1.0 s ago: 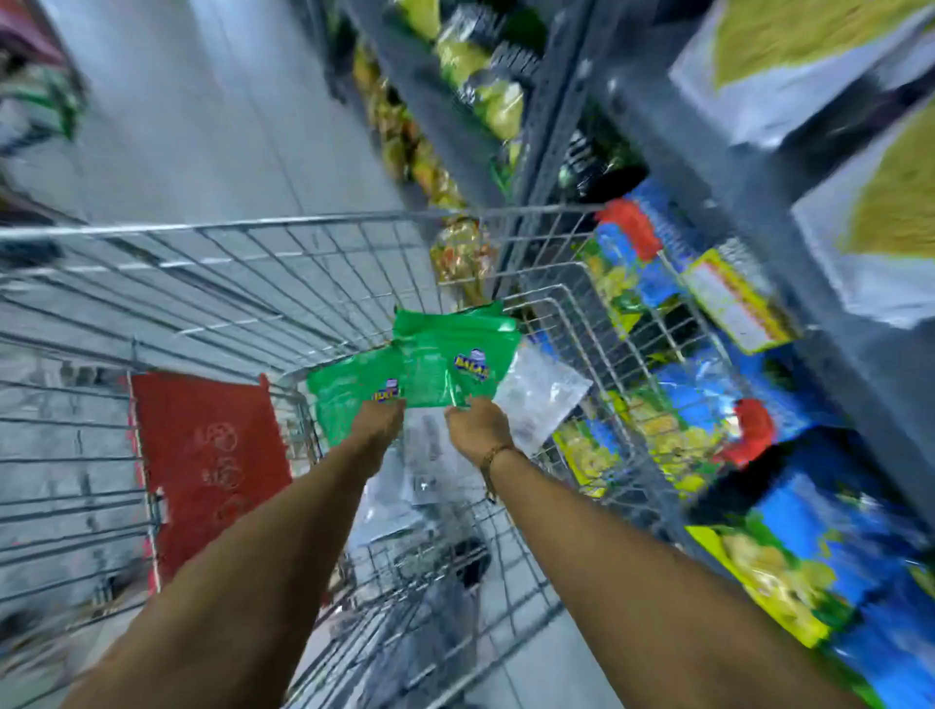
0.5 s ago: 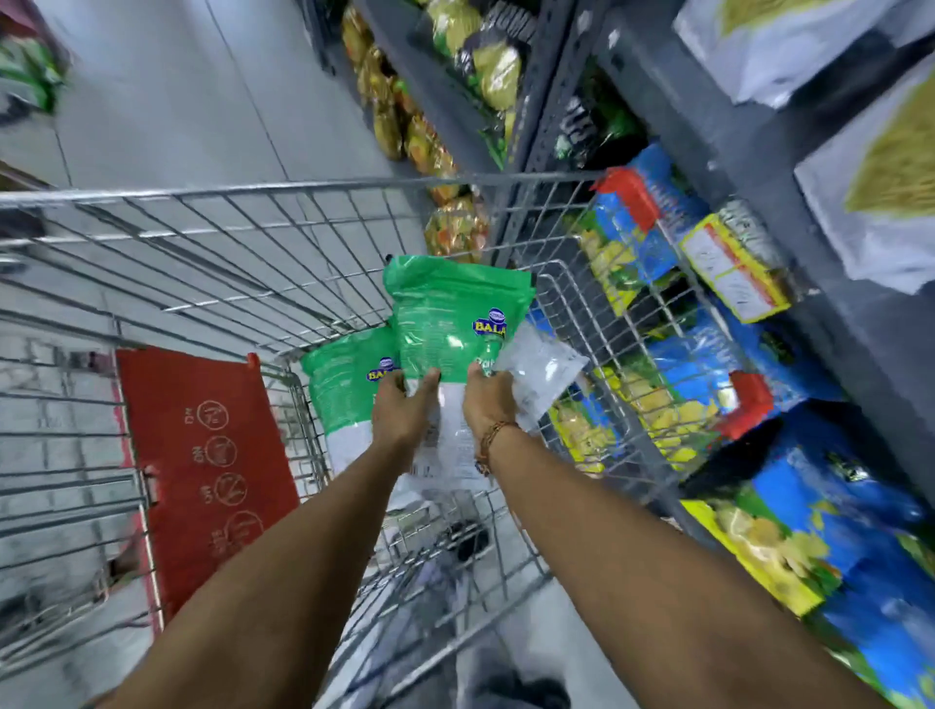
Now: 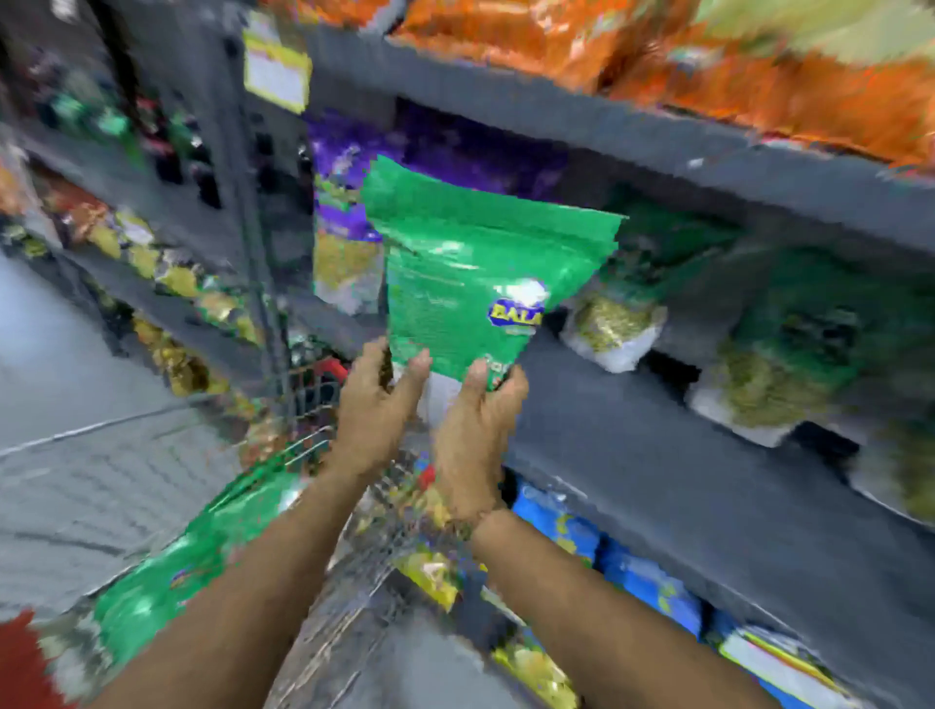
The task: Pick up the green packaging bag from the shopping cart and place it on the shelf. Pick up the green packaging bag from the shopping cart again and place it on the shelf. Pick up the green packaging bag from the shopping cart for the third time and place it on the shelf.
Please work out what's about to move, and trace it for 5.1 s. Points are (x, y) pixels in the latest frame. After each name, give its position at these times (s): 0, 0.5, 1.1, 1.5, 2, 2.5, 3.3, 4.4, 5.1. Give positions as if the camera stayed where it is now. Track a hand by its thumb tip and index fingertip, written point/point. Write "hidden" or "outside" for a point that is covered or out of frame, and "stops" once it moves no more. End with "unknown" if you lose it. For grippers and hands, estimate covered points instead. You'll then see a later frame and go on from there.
green Balaji snack bag: (467, 295) (613, 329) (605, 327) (597, 311) hidden hidden (617, 323) stops
green Balaji snack bag: (256, 504) (256, 504) (256, 504) (256, 504) (270, 492) (263, 479) (816, 437) (848, 430) hidden
left hand: (432, 351)/(420, 361) (553, 330)/(562, 363) (569, 337)/(560, 326) (529, 339)/(530, 347) (268, 514)/(276, 526) (273, 512)/(268, 518) (727, 455)/(724, 433) (870, 457)/(755, 443) (153, 539)/(147, 567)
right hand: (477, 359)/(490, 353) (624, 379)/(627, 386) (665, 375)/(636, 380) (614, 389)/(591, 400) (290, 463)/(296, 463) (303, 474)/(309, 468) (827, 495)/(836, 488) (871, 469)/(847, 450) (226, 506)/(231, 517)

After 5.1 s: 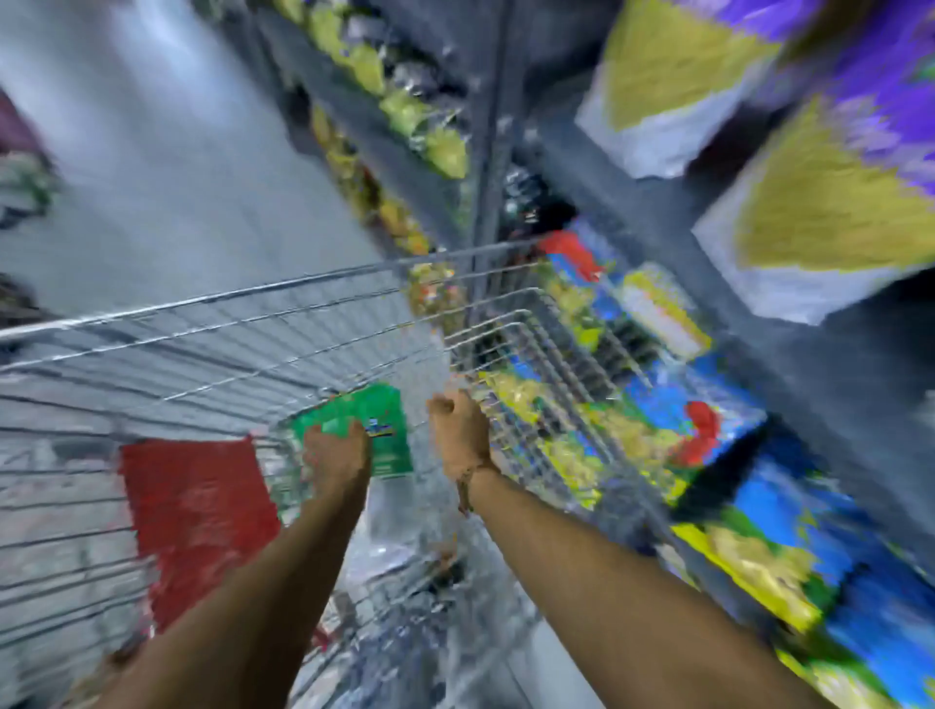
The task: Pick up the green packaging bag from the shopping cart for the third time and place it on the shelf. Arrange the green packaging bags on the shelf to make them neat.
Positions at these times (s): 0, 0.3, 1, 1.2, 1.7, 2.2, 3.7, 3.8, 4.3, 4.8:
green Balaji snack bag: (371, 465) (360, 467) outside hidden hidden hidden hidden hidden hidden hidden
left hand: (351, 417)/(342, 435) (341, 482)/(342, 498) (854, 581)/(798, 523) outside outside unknown
right hand: (427, 406)/(427, 415) (371, 472)/(386, 473) outside unknown

